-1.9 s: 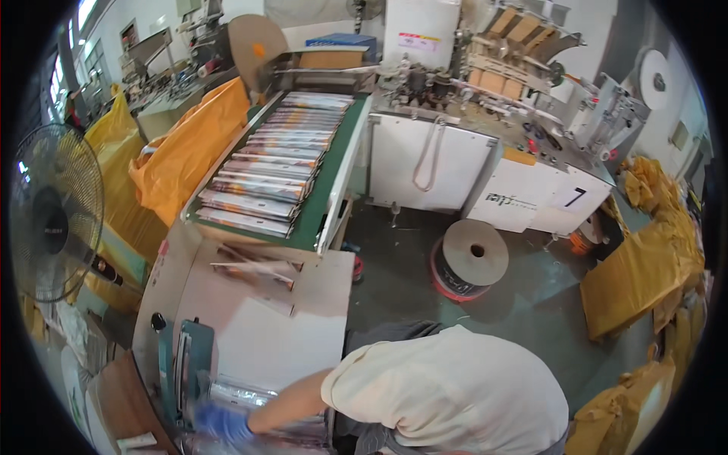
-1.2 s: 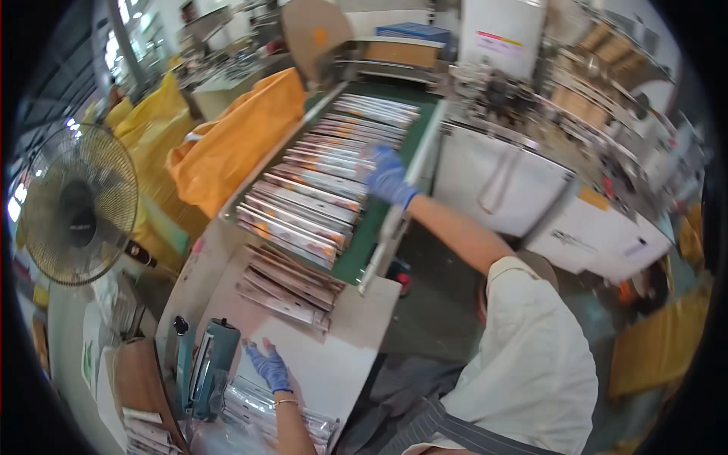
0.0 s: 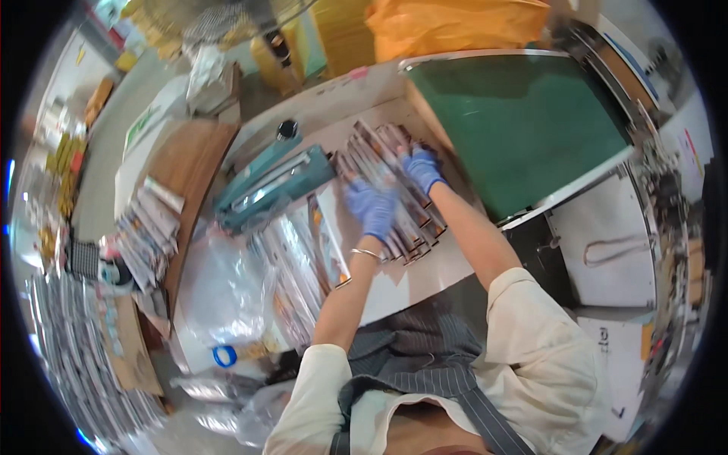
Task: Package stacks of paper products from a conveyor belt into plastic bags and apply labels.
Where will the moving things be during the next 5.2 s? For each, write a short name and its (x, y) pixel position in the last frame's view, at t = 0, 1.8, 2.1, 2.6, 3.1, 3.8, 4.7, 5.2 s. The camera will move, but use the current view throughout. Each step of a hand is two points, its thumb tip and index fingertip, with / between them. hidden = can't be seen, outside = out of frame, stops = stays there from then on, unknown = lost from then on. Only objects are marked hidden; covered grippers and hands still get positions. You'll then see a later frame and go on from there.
bundle of printed paper sleeves: (389, 188) (378, 347) (360, 361) (403, 345) (350, 312) (353, 209) (321, 241) (207, 380)
clear packet of paper sleeves: (301, 267) (301, 267) (301, 267) (301, 267) (301, 267) (301, 267) (323, 304) (213, 422)
small clear plastic bag: (225, 290) (255, 295) (253, 315) (364, 262) (348, 333) (343, 201) (313, 247) (205, 389)
large filled plastic sack: (264, 419) (264, 419) (264, 419) (264, 419) (264, 419) (264, 419) (264, 419) (297, 420)
left hand: (392, 178)/(350, 174) (288, 318)/(279, 313) (303, 345)/(293, 331) (364, 313)/(372, 291) (319, 331)/(317, 302) (370, 216)/(358, 201) (309, 276)/(281, 271) (222, 407)/(220, 399)
right hand: (402, 150)/(419, 145) (331, 302)/(325, 303) (291, 328)/(283, 320) (392, 302)/(401, 261) (429, 328)/(412, 305) (310, 140)/(320, 130) (313, 197)/(315, 178) (262, 419)/(233, 397)

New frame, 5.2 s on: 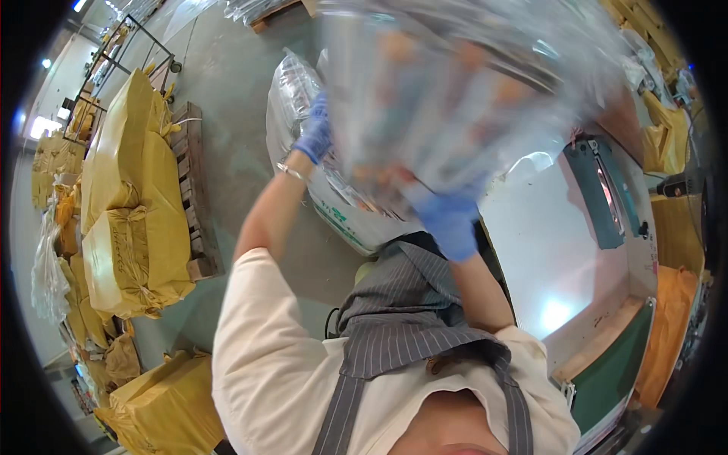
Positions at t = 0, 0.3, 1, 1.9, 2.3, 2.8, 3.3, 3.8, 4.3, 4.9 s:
bundle of printed paper sleeves: (438, 102) (339, 175) hidden hidden hidden hidden hidden hidden hidden hidden
small clear plastic bag: (438, 102) (339, 175) hidden hidden hidden hidden hidden hidden hidden hidden
large filled plastic sack: (358, 205) (349, 190) (365, 195) (309, 281) (305, 289) (321, 276) (311, 277) (309, 286) (298, 291) (283, 305)
black and yellow bag stitcher: hidden hidden hidden (348, 179) (348, 179) (382, 173) (322, 192) (304, 211) (270, 242) (243, 279)
left hand: (358, 106)/(366, 102) (304, 166)/(317, 156) (326, 134)/(329, 119) (257, 325)/(255, 333) (346, 280)/(316, 250) (371, 265)/(355, 238) (367, 248)/(365, 237) (330, 278)/(317, 264) (305, 292)/(299, 289) (282, 320)/(274, 315)
right hand: (411, 189)/(448, 152) (365, 209)/(387, 154) (423, 227)/(444, 214) (350, 222)/(347, 223) (360, 235)/(356, 240) (388, 186)/(395, 179) (366, 217)/(362, 187) (337, 224)/(339, 207) (289, 243)/(305, 239) (258, 278)/(272, 277)

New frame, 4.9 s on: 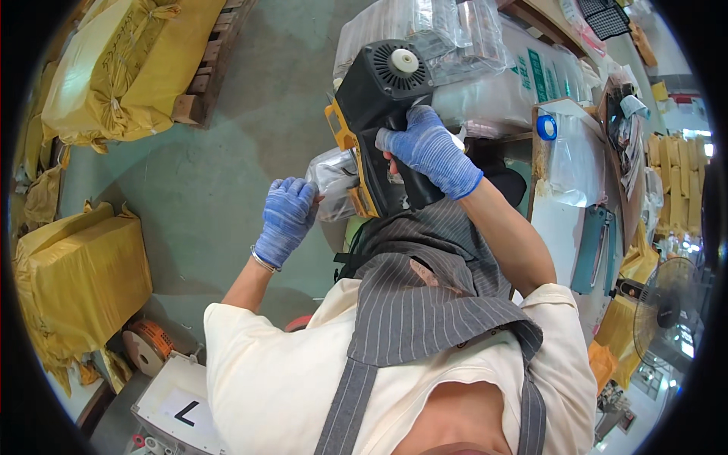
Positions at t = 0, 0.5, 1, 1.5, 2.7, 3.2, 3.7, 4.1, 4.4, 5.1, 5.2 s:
large filled plastic sack: (336, 184) (330, 199) (349, 190) (367, 183) (478, 47) stops
black and yellow bag stitcher: (381, 123) (320, 145) (357, 127) (463, 118) (507, 145) stops
bundle of printed paper sleeves: hidden hidden hidden hidden (571, 357) (546, 339) (536, 315) (589, 320) (597, 291) (556, 289) (542, 287)
left hand: (317, 201)/(313, 191) (268, 191)/(309, 167) (326, 197)/(322, 182) (384, 196)/(372, 183) (564, 88)/(566, 81) (559, 312)/(557, 300) (562, 324)/(565, 290) (588, 321)/(626, 293) (587, 299)/(623, 283) (566, 297)/(571, 279) (556, 291)/(554, 278)
right hand: (378, 134)/(386, 144) (320, 162)/(323, 162) (370, 126)/(371, 128) (456, 128)/(460, 126) (569, 334)/(573, 340) (556, 364)/(549, 368) (550, 327)/(544, 316) (575, 338)/(576, 326) (607, 308)/(606, 287) (579, 289)/(578, 291) (566, 285)/(563, 287)

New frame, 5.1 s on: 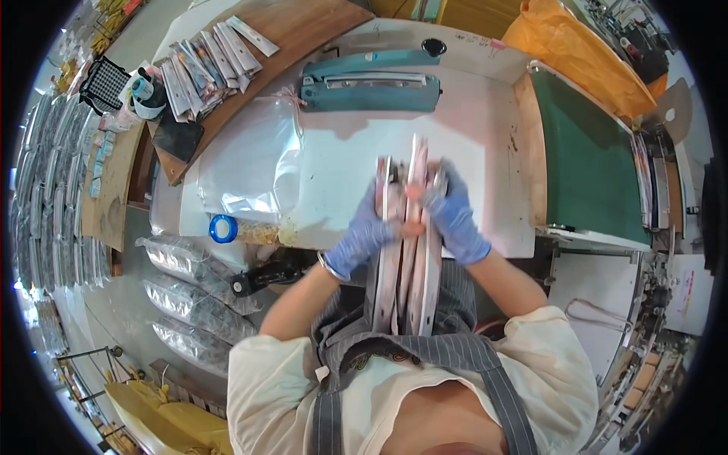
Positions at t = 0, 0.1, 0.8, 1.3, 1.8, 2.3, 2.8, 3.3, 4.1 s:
bundle of printed paper sleeves: (405, 250) (404, 263) (387, 271) (370, 277) (388, 284) (399, 292) (414, 217) (406, 181) (369, 165)
small clear plastic bag: (253, 159) (253, 159) (253, 164) (252, 175) (262, 170) (324, 180) (412, 228) (405, 166) (369, 158)
left hand: (420, 229)/(403, 178) (411, 239)/(403, 206) (261, 182)/(254, 180) (302, 206)/(301, 209) (310, 199)/(303, 169) (371, 247)/(391, 231) (365, 224)/(373, 184) (389, 114)/(379, 101) (358, 131)/(351, 132)
right hand: (410, 192)/(421, 167) (407, 210)/(416, 189) (370, 211)/(363, 215) (343, 216)/(344, 220) (386, 210)/(375, 214) (399, 231)/(391, 212) (459, 253)/(454, 226) (417, 126)/(427, 106) (435, 64)/(433, 63)

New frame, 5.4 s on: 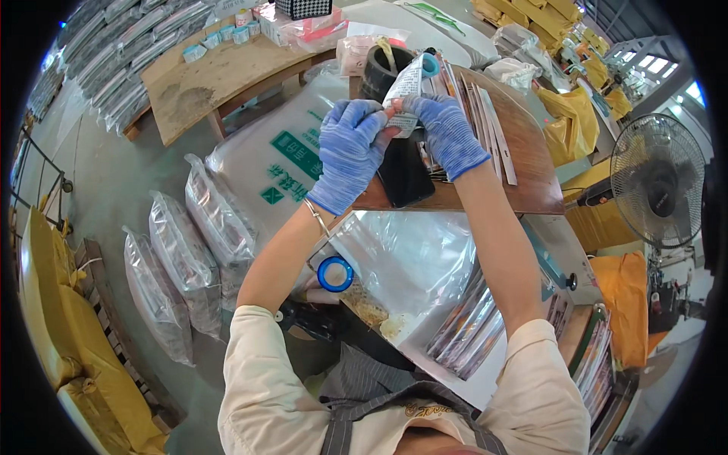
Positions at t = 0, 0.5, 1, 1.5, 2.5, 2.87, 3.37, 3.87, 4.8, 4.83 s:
white printed label: (400, 121) (390, 122) (392, 144) (309, 153) (310, 166) (310, 166) (310, 166) hidden hidden hidden
large empty plastic sack with green print: (284, 159) (284, 159) (284, 159) (284, 159) (291, 184) (287, 190) (283, 196) (261, 186) (323, 436) (297, 378)
left hand: (393, 133)/(388, 116) (373, 127)/(372, 115) (384, 156)/(375, 153) (309, 144)/(304, 139) (301, 250)/(300, 242) (289, 252)/(289, 246) (287, 265)/(287, 258) (223, 185)/(221, 180) (219, 403)/(228, 400) (230, 402)/(234, 398)
right hand: (400, 96)/(399, 98) (395, 103)/(394, 99) (403, 106)/(404, 107) (514, 261)/(527, 248) (548, 347)/(551, 341) (541, 368)/(542, 363) (521, 374)/(521, 371) (496, 377)/(495, 374) (327, 359)/(323, 347) (331, 359)/(327, 347)

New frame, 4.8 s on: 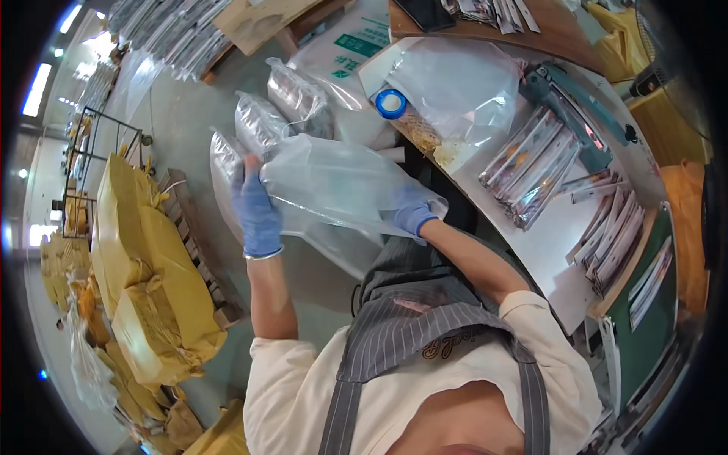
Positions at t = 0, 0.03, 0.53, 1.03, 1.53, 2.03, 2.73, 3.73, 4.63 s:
large empty plastic sack with green print: (341, 193) (344, 193) (370, 203) hidden hidden hidden (360, 204) hidden hidden
bundle of printed paper sleeves: (610, 237) (610, 237) (610, 237) (599, 202) (586, 215) (627, 217) (513, 258) (487, 248) (510, 289)
small clear plastic bag: (455, 89) (455, 89) (455, 89) (455, 89) (455, 89) (455, 89) (455, 89) (469, 104) (543, 260)
left hand: (258, 161)/(268, 163) (269, 167)/(274, 168) (295, 185)/(293, 185) (586, 201)/(578, 174) (617, 202)/(595, 176) (618, 243)/(643, 173) (484, 161)/(485, 161) (463, 116)/(457, 120) (486, 276)/(516, 292)
right hand: (383, 206)/(381, 196) (387, 209)/(385, 198) (392, 243)/(393, 222) (624, 228)/(642, 231) (612, 203)/(613, 217) (603, 241)/(652, 223) (551, 202)/(537, 196) (510, 168)/(502, 173) (523, 323)/(513, 304)

